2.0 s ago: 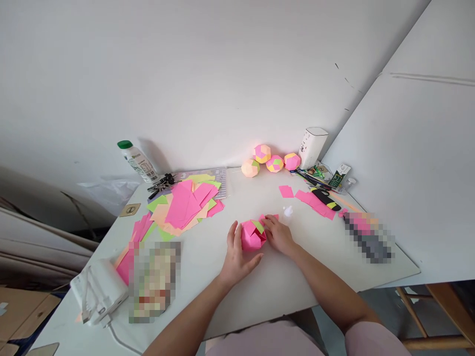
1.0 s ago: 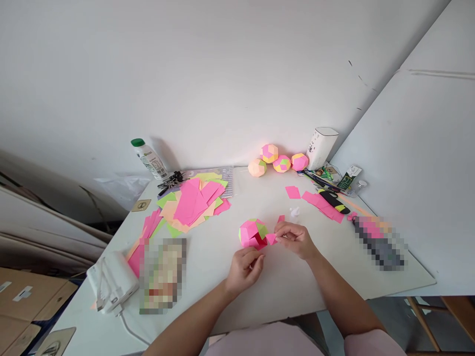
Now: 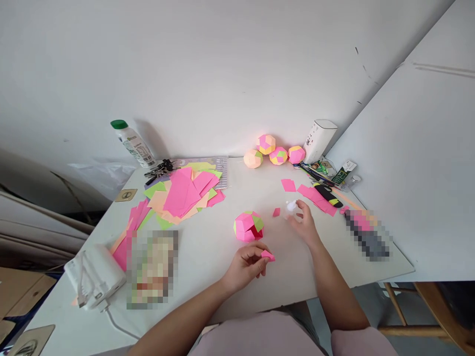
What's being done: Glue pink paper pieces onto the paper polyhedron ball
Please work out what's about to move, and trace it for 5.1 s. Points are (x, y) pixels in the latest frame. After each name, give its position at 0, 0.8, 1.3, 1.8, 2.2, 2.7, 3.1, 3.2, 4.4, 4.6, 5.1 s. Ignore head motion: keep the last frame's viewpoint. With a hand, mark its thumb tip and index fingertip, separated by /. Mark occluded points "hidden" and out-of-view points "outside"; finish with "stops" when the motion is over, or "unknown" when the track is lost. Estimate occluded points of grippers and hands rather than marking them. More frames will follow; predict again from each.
small folded pink paper piece: (268, 256) (264, 256) (266, 264) (264, 265) (265, 266) (264, 265) (263, 264) (263, 264) (262, 264) (262, 264) (260, 261)
white squeeze glue bottle: (292, 210) (310, 242) (297, 252) (298, 254) (297, 254) (295, 253) (295, 254) (295, 254) (294, 256) (292, 255) (298, 253)
left hand: (269, 257)/(270, 263) (266, 256)/(265, 260) (266, 261)/(265, 266) (265, 262)/(264, 265) (265, 262)/(265, 267) (265, 263)/(263, 267) (264, 262)/(263, 266) stops
right hand: (288, 215)/(296, 200) (313, 249)/(311, 234) (289, 252)/(297, 245) (291, 254)/(298, 246) (290, 255)/(297, 246) (288, 256)/(295, 247) (289, 256)/(296, 248) (288, 256)/(296, 249) (285, 257)/(295, 251) (284, 256)/(294, 250) (296, 253)/(300, 246)

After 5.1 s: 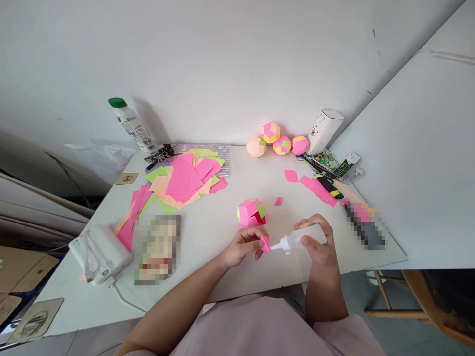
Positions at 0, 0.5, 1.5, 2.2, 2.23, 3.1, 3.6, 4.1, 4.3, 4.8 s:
pink and green paper polyhedron ball: (252, 213) (252, 213) (252, 213) (252, 213) (252, 213) (252, 213) (254, 214) (256, 224) stops
small folded pink paper piece: (265, 244) (266, 242) (269, 240) (270, 237) (269, 234) (257, 221) (264, 213) (264, 216) (265, 216) (268, 216)
white squeeze glue bottle: (304, 237) (300, 234) (297, 181) (287, 189) stops
left hand: (265, 242)/(264, 248) (265, 242)/(267, 244) (266, 243)/(267, 246) (270, 239)/(269, 251) (268, 237)/(267, 249) (254, 223)/(254, 231) (261, 229)/(248, 197) (263, 233)/(255, 207) (264, 238)/(256, 206) (264, 237)/(256, 208)
right hand: (302, 237)/(304, 232) (297, 237)/(301, 229) (293, 188)/(297, 182) (292, 199)/(292, 197) (289, 201)/(287, 201) (263, 224)/(261, 219) (269, 214)/(269, 218) (269, 214)/(270, 216) (271, 213)/(271, 214) (272, 213)/(273, 216)

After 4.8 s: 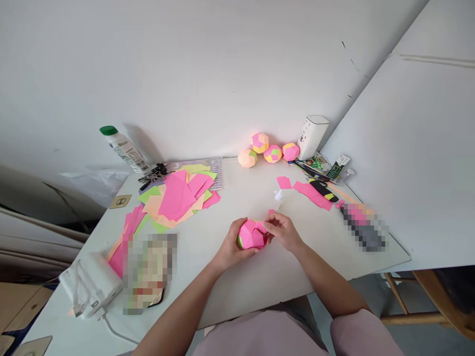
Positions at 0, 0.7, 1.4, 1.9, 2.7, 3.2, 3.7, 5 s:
right hand: (263, 224)/(265, 226) (259, 229)/(262, 232) (259, 230)/(261, 233) (259, 230)/(262, 233) (259, 231)/(262, 233) (260, 232)/(262, 234) (257, 232)/(257, 230) (262, 225)/(263, 228)

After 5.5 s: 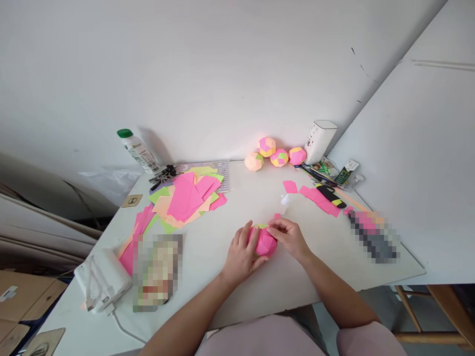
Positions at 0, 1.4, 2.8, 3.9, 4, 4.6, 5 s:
pink and green paper polyhedron ball: (263, 241) (267, 245) (263, 251) stops
left hand: (269, 258)/(260, 227) (272, 263)/(262, 230) (256, 243)/(258, 252) stops
right hand: (268, 228)/(267, 226) (267, 235)/(267, 238) (267, 249)/(274, 249) (268, 245)/(275, 248) (268, 246)/(276, 248) (266, 247)/(267, 243) (263, 250)/(267, 252)

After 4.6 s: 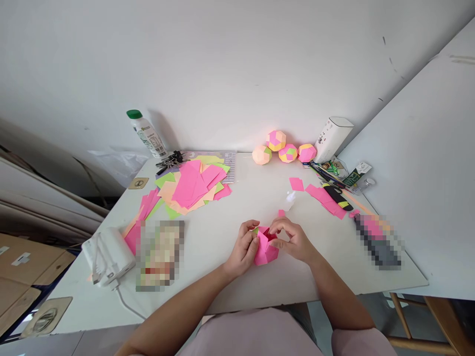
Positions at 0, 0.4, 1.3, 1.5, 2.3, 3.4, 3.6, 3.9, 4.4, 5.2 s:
left hand: (256, 238)/(260, 246) (256, 238)/(262, 245) (258, 239)/(257, 221) (265, 245)/(261, 222) (265, 252)/(265, 222) (267, 259)/(266, 225) (269, 261)/(266, 224) stops
right hand: (270, 243)/(271, 238) (266, 245)/(269, 247) (266, 236)/(269, 242) (266, 236)/(269, 241) (265, 245)/(273, 248) (263, 247)/(273, 250) (262, 243)/(270, 249) (262, 241)/(271, 249) (262, 242)/(269, 249) (262, 242)/(267, 248)

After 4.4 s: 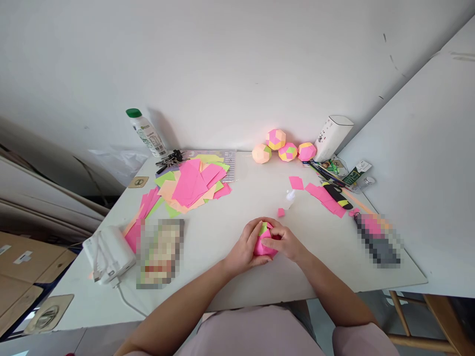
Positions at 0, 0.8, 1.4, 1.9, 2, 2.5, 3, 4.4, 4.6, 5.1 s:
right hand: (262, 240)/(269, 247) (262, 240)/(266, 247) (264, 230)/(267, 241) (269, 225)/(271, 237) (269, 225)/(272, 238) (267, 229)/(273, 240) (267, 229)/(271, 239) (271, 228)/(268, 236) (272, 227)/(262, 231) (270, 230)/(262, 235)

